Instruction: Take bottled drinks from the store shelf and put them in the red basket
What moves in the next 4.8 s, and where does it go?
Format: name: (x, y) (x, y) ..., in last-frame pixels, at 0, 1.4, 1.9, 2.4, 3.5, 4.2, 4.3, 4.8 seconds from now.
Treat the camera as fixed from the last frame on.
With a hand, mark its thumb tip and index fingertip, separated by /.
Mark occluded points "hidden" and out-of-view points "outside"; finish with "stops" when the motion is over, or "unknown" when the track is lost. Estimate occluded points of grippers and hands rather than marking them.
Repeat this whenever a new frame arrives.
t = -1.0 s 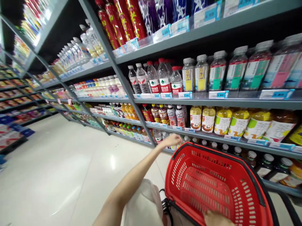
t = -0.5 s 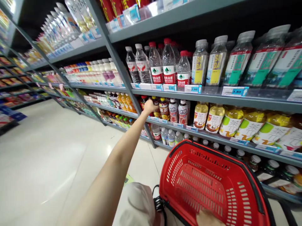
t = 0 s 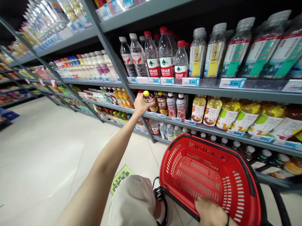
red shopping basket: (208, 179) (192, 175) (200, 177) (197, 181) stops
yellow-capped iced tea bottle: (151, 102) (183, 160) (190, 162) (192, 166) (178, 162) (183, 169) (183, 169) (181, 164)
left hand: (154, 102)/(147, 97) (187, 163)/(187, 145) (172, 146)/(170, 143) (172, 157)/(175, 151) (182, 169)/(183, 149) (183, 183)/(191, 164) (183, 183)/(192, 165) (179, 141)/(183, 147)
right hand: (203, 219)/(196, 212) (194, 179)/(189, 169) (190, 180)/(193, 169) (191, 184)/(194, 171) (199, 175)/(190, 172) (188, 192)/(196, 169) (188, 191)/(195, 169) (198, 173)/(189, 185)

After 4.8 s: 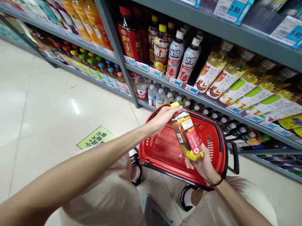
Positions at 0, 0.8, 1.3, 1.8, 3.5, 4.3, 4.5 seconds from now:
yellow-capped iced tea bottle: (187, 132) (184, 126) (188, 124) (187, 123) (179, 131) stops
left hand: (184, 107)/(185, 114) (180, 102)/(181, 109) (180, 102)/(183, 107) (180, 100)/(182, 107) (177, 130)/(176, 126) (176, 128)/(177, 125) (178, 121)/(176, 118)
right hand: (200, 143)/(184, 152) (192, 146)/(197, 134) (195, 145)/(207, 133) (195, 143)/(200, 133) unknown

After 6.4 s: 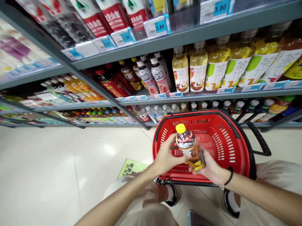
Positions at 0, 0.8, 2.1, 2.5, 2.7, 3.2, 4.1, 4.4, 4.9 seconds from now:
yellow-capped iced tea bottle: (190, 148) (199, 156) (190, 152) (181, 148) (181, 149) (181, 146) (180, 137) (180, 136) (177, 141)
left hand: (190, 157)/(185, 136) (194, 158)/(193, 140) (192, 149)/(193, 136) (173, 130)/(181, 125) (174, 130)/(182, 126) (173, 127)/(179, 127) (162, 120)/(170, 121) (163, 120)/(172, 121) (165, 123)/(174, 120)
right hand: (198, 148)/(187, 156) (198, 155)/(188, 166) (196, 156)/(185, 158) (190, 157)/(183, 163) (190, 160)/(188, 161) (190, 155)/(188, 156) (190, 154)/(194, 137) (194, 152)/(196, 131) (198, 156)/(186, 153)

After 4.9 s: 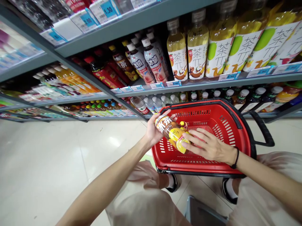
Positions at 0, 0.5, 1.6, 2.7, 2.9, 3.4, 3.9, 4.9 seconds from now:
yellow-capped iced tea bottle: (173, 132) (180, 125) (183, 127) (198, 130) (201, 127) (203, 125) (196, 125) (193, 127)
left hand: (161, 113)/(170, 110) (161, 110)/(171, 110) (169, 110)/(176, 115) (199, 130)/(196, 127) (198, 126)/(195, 124) (199, 126)/(199, 124) (193, 125)/(191, 122) (195, 131)/(195, 123)
right hand: (194, 147)/(181, 144) (189, 142)/(195, 119) (195, 126)/(190, 148) unknown

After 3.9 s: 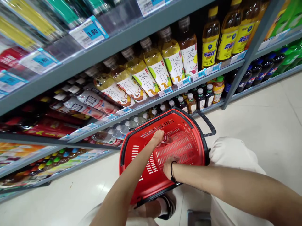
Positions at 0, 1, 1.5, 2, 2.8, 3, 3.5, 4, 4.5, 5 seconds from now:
white-capped peach drink bottle: (81, 107) (81, 107) (81, 109) (74, 111) (131, 158) (130, 157) (133, 156) (134, 158) (135, 157) (129, 158)
left hand: (164, 138)/(162, 136) (166, 143)/(164, 136) (77, 117)/(66, 113) (73, 110)/(44, 111) (109, 160)/(112, 147) (109, 166)/(109, 148) (117, 161)/(114, 142) (118, 163)/(115, 145) (120, 160)/(117, 144) (107, 165)/(108, 145)

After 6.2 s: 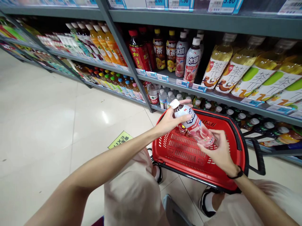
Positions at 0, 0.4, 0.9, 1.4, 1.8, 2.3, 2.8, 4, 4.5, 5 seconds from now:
white-capped peach drink bottle: (193, 124) (190, 127) (199, 127) (201, 125) (198, 124) (198, 128) (204, 130) (206, 137) stops
left hand: (192, 117)/(191, 102) (182, 109)/(188, 101) (183, 106)/(185, 109) (183, 104)/(183, 109) (180, 101)/(182, 107) (184, 104)/(183, 106) (187, 112)/(176, 120) (205, 136)/(201, 133) (212, 118)/(207, 117) (198, 66)/(189, 54)
right hand: (198, 145)/(209, 133) (201, 146)/(197, 141) (213, 135)/(195, 150) (220, 135)/(201, 144) (211, 140)/(212, 128) (208, 150)/(216, 137) (221, 134)/(209, 136) unknown

